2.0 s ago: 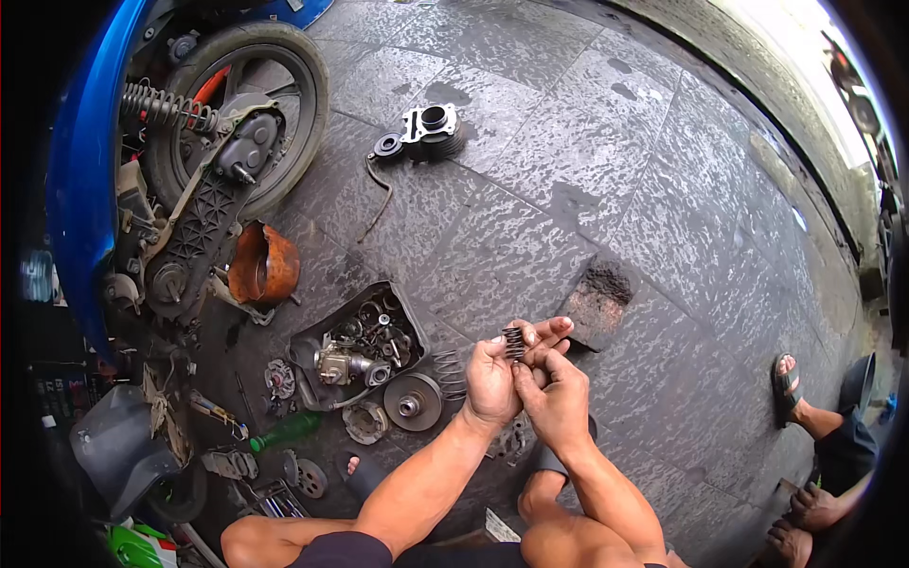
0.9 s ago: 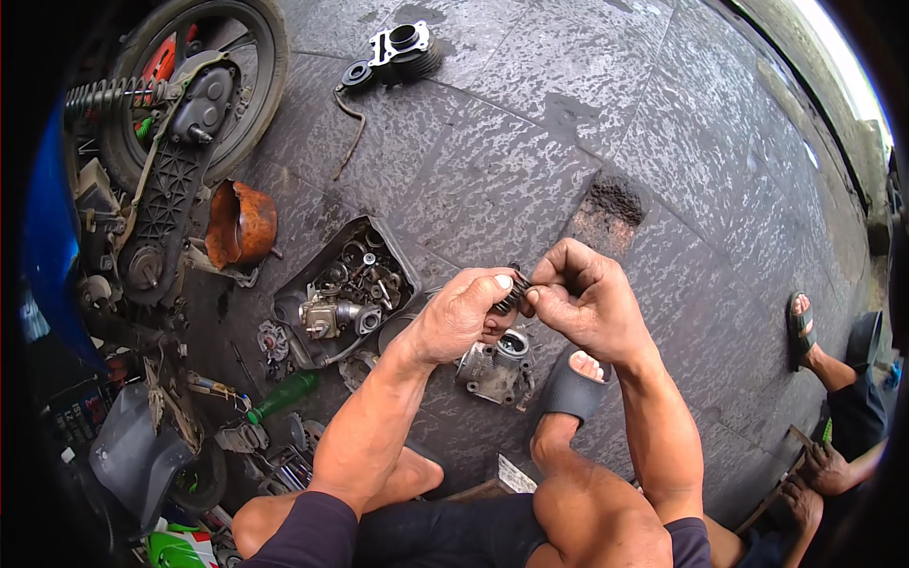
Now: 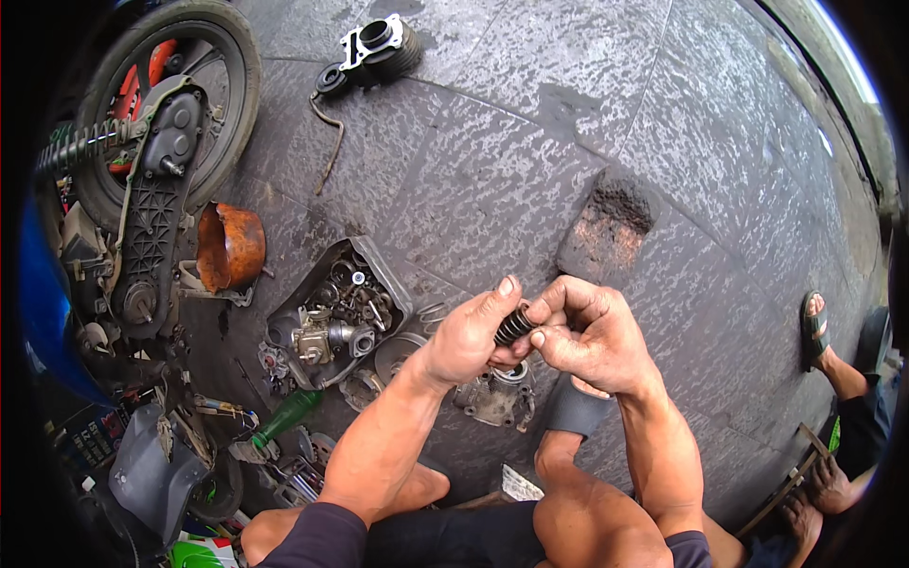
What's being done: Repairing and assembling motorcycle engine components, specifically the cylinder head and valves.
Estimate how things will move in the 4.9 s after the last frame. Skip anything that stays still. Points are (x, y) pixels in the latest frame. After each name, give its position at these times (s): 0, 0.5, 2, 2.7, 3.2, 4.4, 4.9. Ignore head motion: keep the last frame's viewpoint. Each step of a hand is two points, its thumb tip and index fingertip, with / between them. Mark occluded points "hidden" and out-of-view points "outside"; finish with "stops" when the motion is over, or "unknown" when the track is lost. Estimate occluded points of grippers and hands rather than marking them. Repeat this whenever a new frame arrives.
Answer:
black coil valve spring: (513, 328) (512, 357) (489, 351) (468, 351) (437, 329) (469, 357) (494, 354)
left hand: (505, 273)/(538, 333) (498, 318)/(529, 349) (469, 356)/(487, 335) (449, 328)/(472, 324) (456, 329)/(465, 320) (498, 351)/(499, 350) (493, 370)/(510, 329)
right hand: (536, 331)/(531, 321) (517, 364)/(521, 347) (497, 363)/(504, 355) (486, 351)/(486, 344) (539, 356)/(525, 326) (516, 370)/(513, 359) (531, 366)/(531, 357)

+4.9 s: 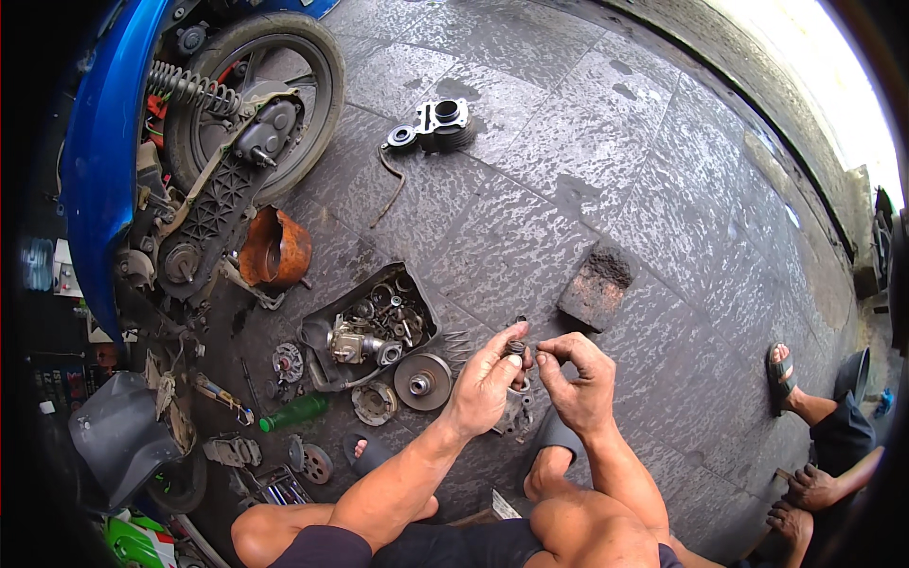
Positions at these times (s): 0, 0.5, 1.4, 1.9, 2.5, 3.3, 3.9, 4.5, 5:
black coil valve spring: (516, 349) (528, 349) (536, 358) (509, 350) (483, 337) (449, 316) (479, 323) (493, 347) (516, 351)
left hand: (516, 358)/(527, 334) (534, 366)/(522, 338) (532, 366)/(540, 348) (492, 323)/(497, 374) (476, 330)/(483, 341) (441, 321)/(448, 320) (478, 334)/(475, 322) (502, 357)/(484, 332) (504, 360)/(513, 347)
right hand: (545, 354)/(546, 345) (542, 355)/(544, 351) (540, 374)/(543, 364) (530, 357)/(528, 348) (523, 328)/(521, 318) (494, 259)/(500, 261) (497, 326)/(500, 318) (516, 344)/(513, 329) (525, 361)/(518, 349)

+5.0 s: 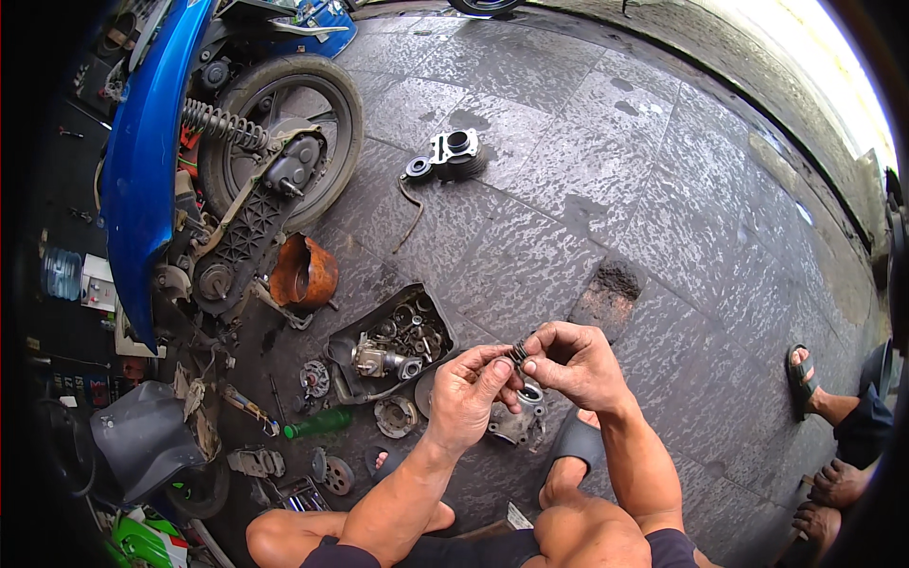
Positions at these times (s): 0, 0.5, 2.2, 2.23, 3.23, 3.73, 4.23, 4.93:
black coil valve spring: (517, 355) (502, 361) (476, 345) (471, 346) (492, 341) (498, 343) (499, 346) (505, 347)
left hand: (505, 362)/(516, 352) (483, 331)/(513, 373) (472, 336)/(479, 335) (469, 337)/(476, 335) (488, 347)/(491, 338) (499, 349)/(501, 340) (499, 357)/(499, 341) (495, 344)/(509, 366)
right hand: (525, 364)/(519, 353) (520, 368)/(520, 356) (528, 342)/(528, 330) (529, 342)/(528, 329) (511, 344)/(511, 336) (516, 346)/(513, 335) (518, 351)/(509, 335) (515, 354)/(512, 347)

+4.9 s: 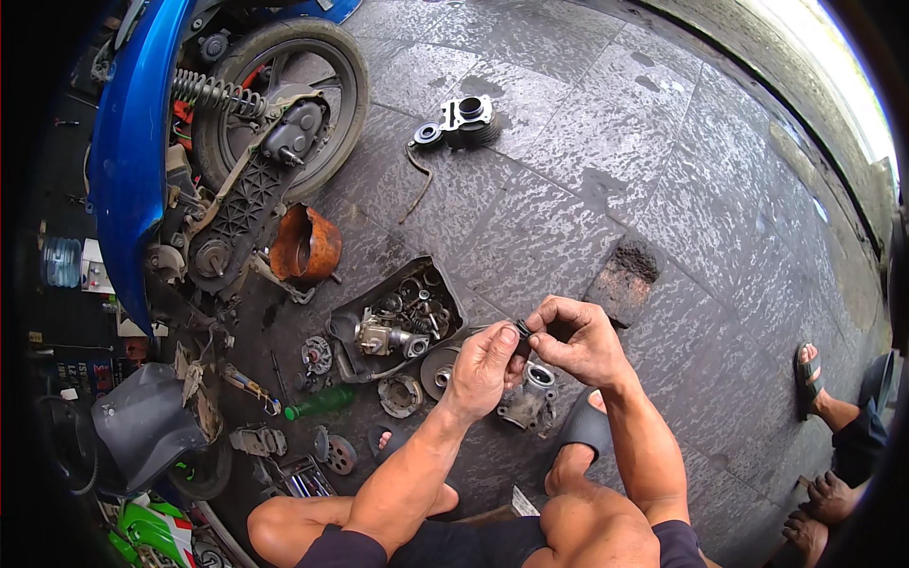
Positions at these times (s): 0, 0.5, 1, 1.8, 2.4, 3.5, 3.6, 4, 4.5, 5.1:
aluminium cylinder head: (528, 396) (528, 396) (528, 396) (528, 396) (523, 394) (548, 365) (540, 384) (501, 433) stops
left hand: (510, 327)/(524, 350) (520, 335)/(528, 348) (492, 320)/(513, 345) (395, 291)/(385, 300) (475, 401)/(486, 406) (519, 362)/(510, 355) (511, 381)/(501, 374) (479, 435)/(467, 433) (402, 313)/(397, 311) (411, 293)/(405, 279)
right hand: (532, 339)/(528, 330) (533, 345)/(531, 337) (521, 338)/(519, 328) (572, 379)/(570, 372) (546, 411)/(564, 410) (586, 364)/(569, 383) (573, 390)/(562, 395) (538, 428)/(538, 415) (543, 364)/(546, 361) (550, 356)/(553, 353)

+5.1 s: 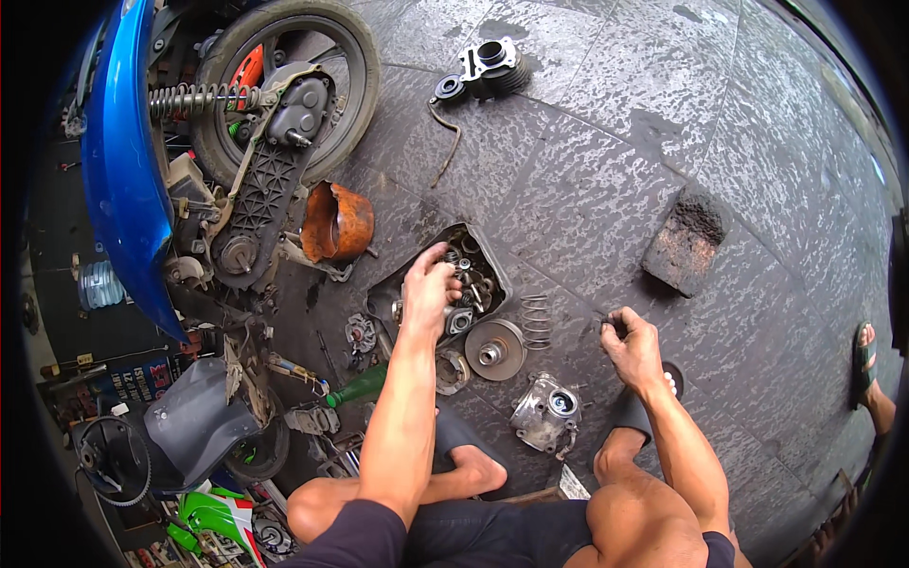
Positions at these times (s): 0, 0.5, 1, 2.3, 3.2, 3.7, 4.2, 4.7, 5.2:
dark steel coil valve spring: hidden (534, 306) (548, 312) (577, 315) (572, 324) (582, 333) (552, 316) hidden hidden
left hand: (448, 265)/(442, 248) (535, 321)/(523, 287) (553, 328)/(535, 298) (577, 327)/(572, 311) (572, 327)/(565, 321) (564, 314)/(578, 334) (532, 296)/(543, 318) (439, 256)/(436, 266) (522, 389)/(508, 380)
right hand: (604, 329)/(608, 324) (566, 314)/(561, 314) (571, 309)/(567, 311) (595, 318)/(591, 316) (588, 319)/(584, 322) (587, 321)/(588, 324) (572, 324)/(577, 316) (592, 356)/(597, 342) (619, 350)/(632, 320)

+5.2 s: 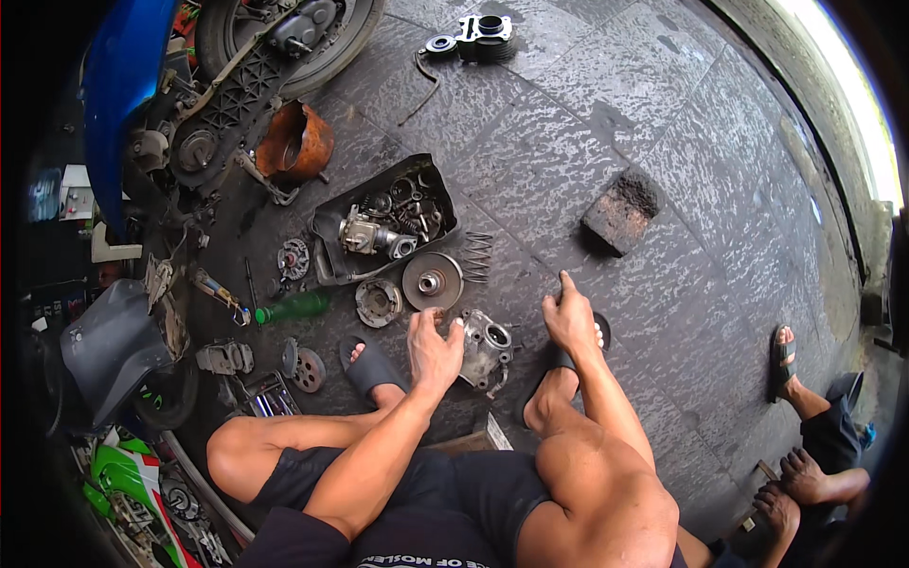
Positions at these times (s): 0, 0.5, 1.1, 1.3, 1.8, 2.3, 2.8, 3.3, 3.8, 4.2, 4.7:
aluminium cylinder head: (484, 352) (482, 352) (503, 328) (538, 269) (545, 259) (551, 261) (545, 262) (542, 264) (541, 263) (550, 263) (550, 263)
thin steel engine valve: hidden hidden hidden hidden hidden hidden hidden hidden hidden (548, 188) (598, 225)
left hand: (458, 321)/(444, 313) (454, 337)/(444, 333) (477, 341)/(471, 334) (518, 307)/(515, 294) (537, 301)/(540, 285) (559, 236)/(535, 219) (566, 224)/(535, 235) (562, 232)/(535, 235) (547, 245)/(535, 247) (540, 180)/(532, 187) (582, 207)/(596, 220)
right hand: (552, 297)/(565, 275) (522, 327)/(528, 326) (545, 312)/(546, 315) (580, 279)/(578, 280) (567, 289)/(582, 273) (567, 290)/(580, 270) (566, 292)/(578, 271) (562, 291)/(576, 273) (563, 295)/(577, 272) (583, 290)/(589, 265) (610, 239)/(620, 229)

